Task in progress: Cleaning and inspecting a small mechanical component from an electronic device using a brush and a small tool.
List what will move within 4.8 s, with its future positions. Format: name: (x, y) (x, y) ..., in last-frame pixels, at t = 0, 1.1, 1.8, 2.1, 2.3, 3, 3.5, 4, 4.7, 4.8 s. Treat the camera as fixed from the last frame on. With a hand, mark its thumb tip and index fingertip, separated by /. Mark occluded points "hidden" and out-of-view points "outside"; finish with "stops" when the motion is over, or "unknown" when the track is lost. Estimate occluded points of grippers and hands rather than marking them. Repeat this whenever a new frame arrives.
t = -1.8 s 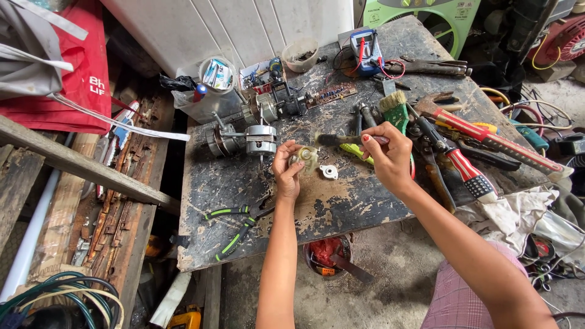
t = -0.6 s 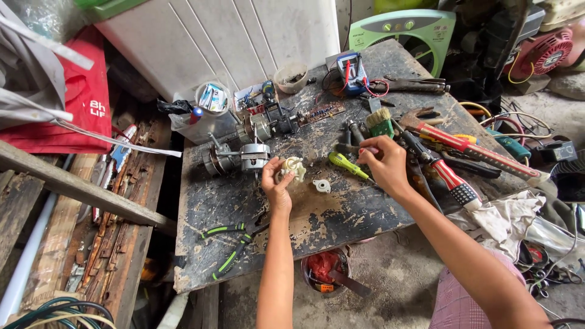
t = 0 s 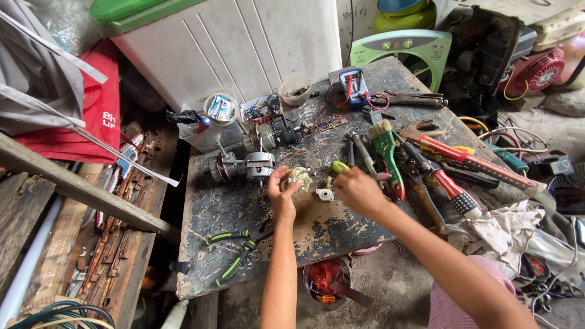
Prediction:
translucent plastic gear housing: (299, 179) (302, 181) (306, 183) (308, 184) (308, 184) (305, 186) (304, 188) (306, 186) (304, 191) (304, 191)
small white plastic cover: (324, 195) (321, 197) (328, 167) (324, 168) (320, 172) (313, 180) (312, 183) (317, 176) (312, 188) (314, 188)
left hand: (303, 179)/(285, 166) (305, 182)/(287, 167) (310, 181)/(293, 166) (314, 182)/(296, 166) (316, 182)/(297, 166) (320, 185)/(301, 167) (311, 181)/(302, 167) (304, 180)/(299, 168) (301, 180)/(304, 171) (301, 179)/(304, 170)
right hand: (340, 185)/(340, 183) (324, 204)/(326, 190) (332, 172)/(327, 165) (325, 177)/(325, 162) (323, 182)/(323, 166) (320, 188)/(320, 174) (317, 190)/(318, 174) (319, 185)/(321, 174) (317, 194)/(316, 180) (317, 193)/(315, 179)

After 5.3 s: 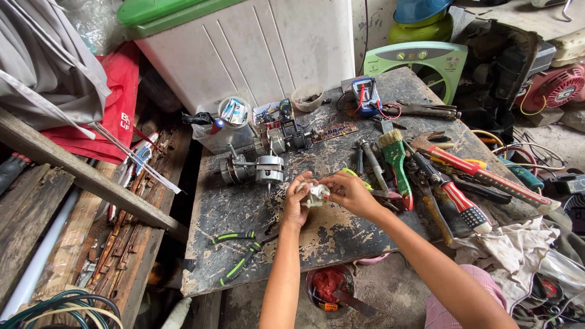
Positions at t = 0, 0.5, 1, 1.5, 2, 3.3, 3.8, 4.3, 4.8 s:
translucent plastic gear housing: (311, 194) (312, 179) (311, 178) (313, 179) (313, 182) (303, 179) stops
small white plastic cover: (321, 192) (324, 182) (321, 183) (321, 186) (321, 188) (313, 186) stops
small dark brush with pinkish handle: (381, 194) (381, 194) (381, 194) (381, 194) (381, 194) (379, 161) (378, 162) (372, 179) (372, 179)
left hand: (309, 181)/(310, 172) (324, 190)/(302, 168) (325, 190)/(299, 166) (324, 194)/(307, 167) (323, 194)/(308, 169) (318, 188)/(299, 168) (318, 189)/(299, 168) (316, 189)/(297, 168) (313, 189)/(294, 169)
right hand: (326, 197)/(322, 182) (327, 190)/(330, 177) (328, 187)/(326, 180) (327, 187)/(326, 173) (326, 190)/(323, 178) (376, 175)/(378, 167) (378, 172)/(381, 165) (348, 182)/(348, 176) (326, 185)/(328, 182)

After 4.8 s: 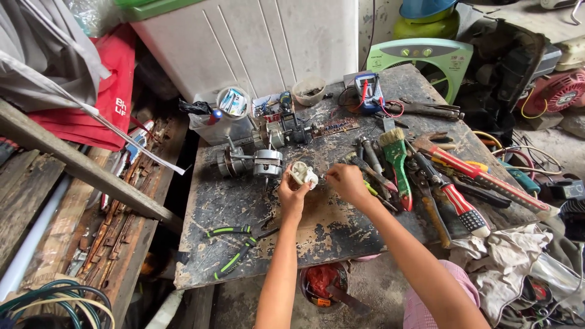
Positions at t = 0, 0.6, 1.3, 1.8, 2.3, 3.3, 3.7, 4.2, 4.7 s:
yellow-green screwdriver: (371, 189) (371, 189) (371, 189) (357, 179) (347, 172) (343, 170) stops
left hand: (313, 183)/(295, 163) (320, 185)/(298, 160) (325, 188)/(303, 162) (321, 187)/(304, 164) (316, 184)/(300, 165) stops
right hand: (327, 179)/(328, 177) (323, 177)/(322, 174) (323, 176)/(323, 173) (327, 174)/(327, 168) (349, 172)/(354, 168) (359, 180)/(375, 166) stops

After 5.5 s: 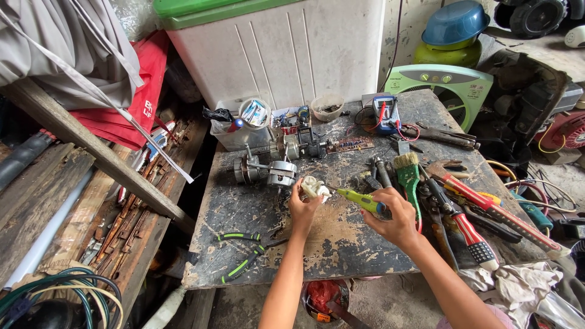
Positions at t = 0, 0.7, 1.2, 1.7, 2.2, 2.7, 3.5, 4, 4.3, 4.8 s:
right hand: (365, 205)/(374, 197) (372, 209)/(369, 201) (376, 197)/(375, 187) (373, 200)/(371, 190) (373, 202)/(371, 191) (378, 206)/(382, 190) (385, 189)/(389, 194) stops

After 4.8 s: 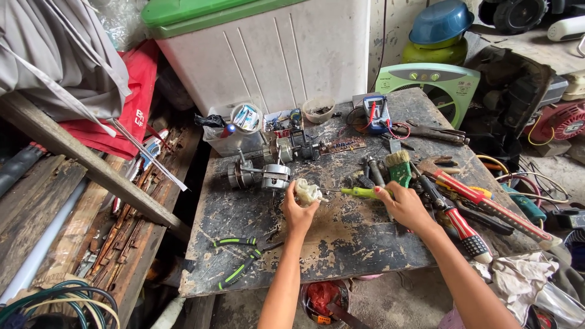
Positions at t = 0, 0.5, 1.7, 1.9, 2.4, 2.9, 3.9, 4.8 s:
yellow-green screwdriver: (357, 192) (356, 195) (356, 196) (355, 197) (355, 197) (355, 198) (353, 200) (352, 203)
right hand: (377, 192)/(383, 194) (373, 193)/(377, 196) (367, 198)/(368, 197) (364, 207)/(367, 196) (364, 205)/(368, 196) (363, 208)/(367, 198) (362, 206)/(364, 198) (359, 208)/(360, 206)

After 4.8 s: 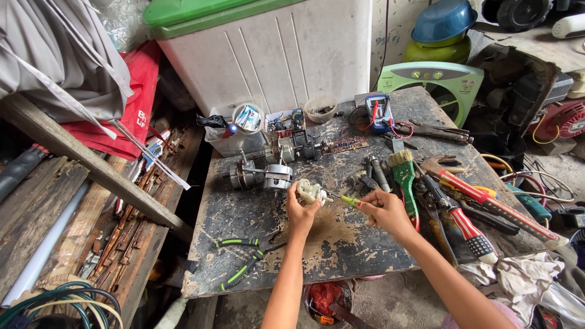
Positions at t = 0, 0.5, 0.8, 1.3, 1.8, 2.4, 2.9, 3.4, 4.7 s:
right hand: (360, 207)/(361, 204) (354, 209)/(354, 208) (355, 210)/(354, 207) (354, 213)/(351, 213) (357, 209)/(357, 206) (354, 215)/(356, 210) (355, 212)/(354, 207) (358, 211)/(357, 201) (356, 213)/(354, 202)

